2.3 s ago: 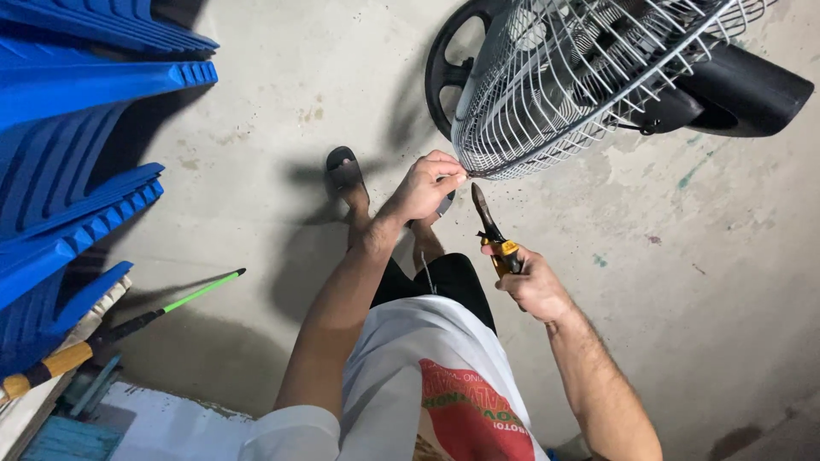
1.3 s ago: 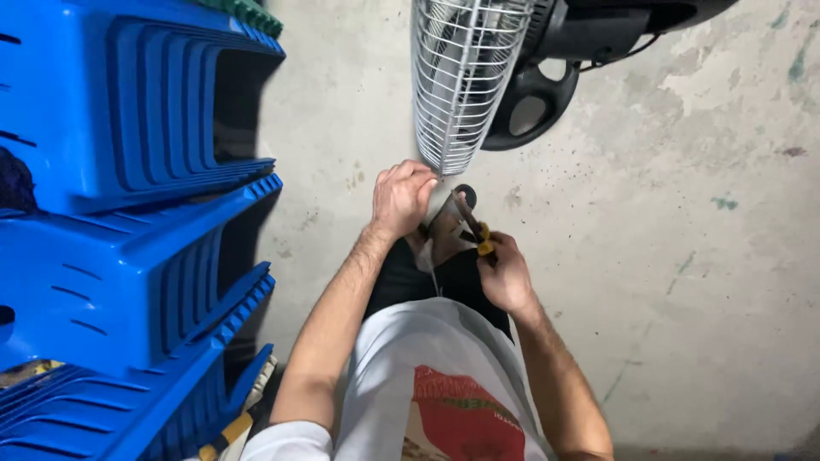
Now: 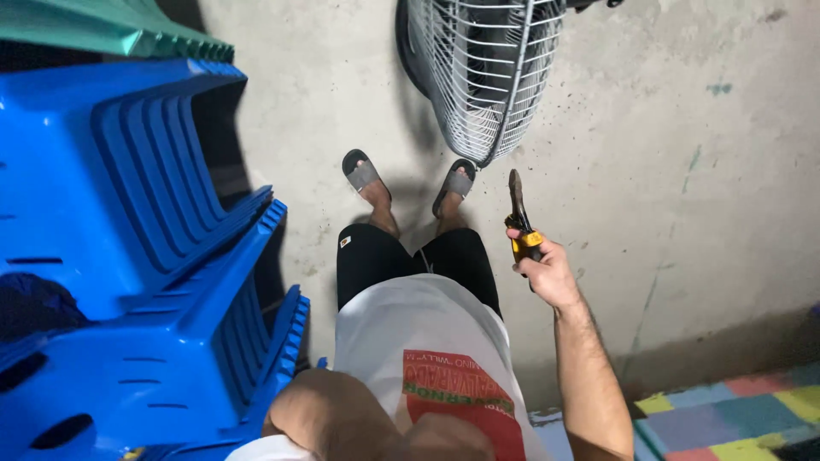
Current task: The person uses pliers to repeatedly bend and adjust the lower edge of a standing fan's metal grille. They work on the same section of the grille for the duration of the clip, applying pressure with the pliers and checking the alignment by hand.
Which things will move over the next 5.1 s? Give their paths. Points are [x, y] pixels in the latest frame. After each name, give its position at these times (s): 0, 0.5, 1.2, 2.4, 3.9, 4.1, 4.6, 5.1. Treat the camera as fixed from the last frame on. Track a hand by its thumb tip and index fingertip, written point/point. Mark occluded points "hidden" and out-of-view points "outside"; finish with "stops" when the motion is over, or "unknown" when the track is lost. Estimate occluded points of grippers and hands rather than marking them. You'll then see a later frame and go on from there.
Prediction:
yellow-handled pliers: [521, 230] [497, 227] [490, 213] [490, 217] [470, 234] [467, 236] [477, 254] [479, 234]
black standing fan with metal grille: [493, 58] [493, 58] [496, 53] [502, 46] [495, 44] [494, 40] [500, 25] [500, 37]
left hand: [476, 384]/[469, 379] [425, 226]/[418, 227] [440, 174]/[439, 169] [438, 178]/[441, 172] [438, 185]/[429, 183] [436, 182]/[432, 183] [411, 166]/[414, 166] [435, 194]/[439, 192]
right hand: [515, 267]/[506, 235] [506, 264]/[488, 237] [505, 251]/[487, 228] [508, 255]/[489, 231] [481, 261]/[477, 256] [475, 266]/[472, 257] [476, 289]/[476, 272] [480, 264]/[471, 248]

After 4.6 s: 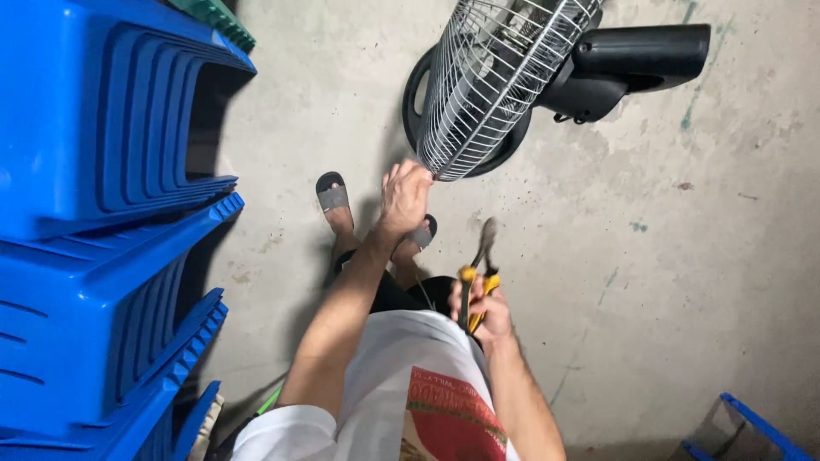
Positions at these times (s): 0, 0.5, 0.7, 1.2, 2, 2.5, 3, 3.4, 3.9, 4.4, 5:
yellow-handled pliers: [479, 274] [476, 256] [489, 260] [495, 246] [481, 268] [460, 268] [460, 267] [464, 273] stops
black standing fan with metal grille: [523, 74] [520, 85] [525, 83] [520, 82] [508, 77] [514, 64] [529, 56] [543, 50] [544, 46] [554, 58] [538, 58]
left hand: [429, 181]/[430, 182] [447, 211]/[450, 210] [452, 212]/[453, 207] [448, 199]/[450, 199] [405, 171]/[408, 171] [408, 164]/[416, 168] [420, 164]/[418, 163] [434, 164]/[438, 166] [436, 172]/[433, 168] [446, 191]/[444, 189] [418, 173]/[416, 171]
right hand: [474, 307]/[477, 290] [474, 284]/[467, 269] [486, 289]/[478, 270] [504, 276]/[501, 256] [485, 295]/[476, 279] [467, 294]/[457, 277] [466, 295]/[457, 279] [465, 296]/[457, 275] [463, 297]/[456, 281] [461, 296]/[454, 279] [456, 297]/[452, 286]

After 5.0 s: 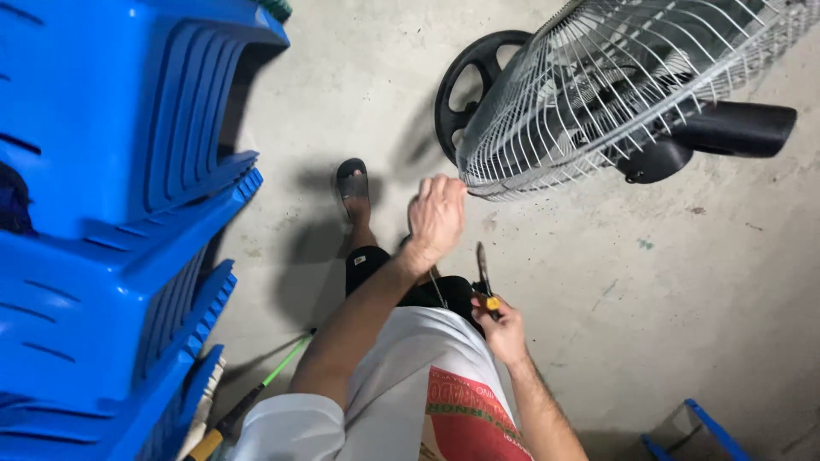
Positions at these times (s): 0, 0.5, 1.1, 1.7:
yellow-handled pliers: [487, 291] [467, 260] [454, 257] [451, 251]
black standing fan with metal grille: [615, 97] [568, 97] [559, 84] [556, 86]
left hand: [464, 193]/[461, 190] [439, 180]/[437, 192] [450, 185]/[447, 186] [449, 168]/[446, 165]
right hand: [478, 313]/[475, 301] [448, 278]/[446, 268] [435, 274]/[434, 264] [439, 278]/[436, 262]

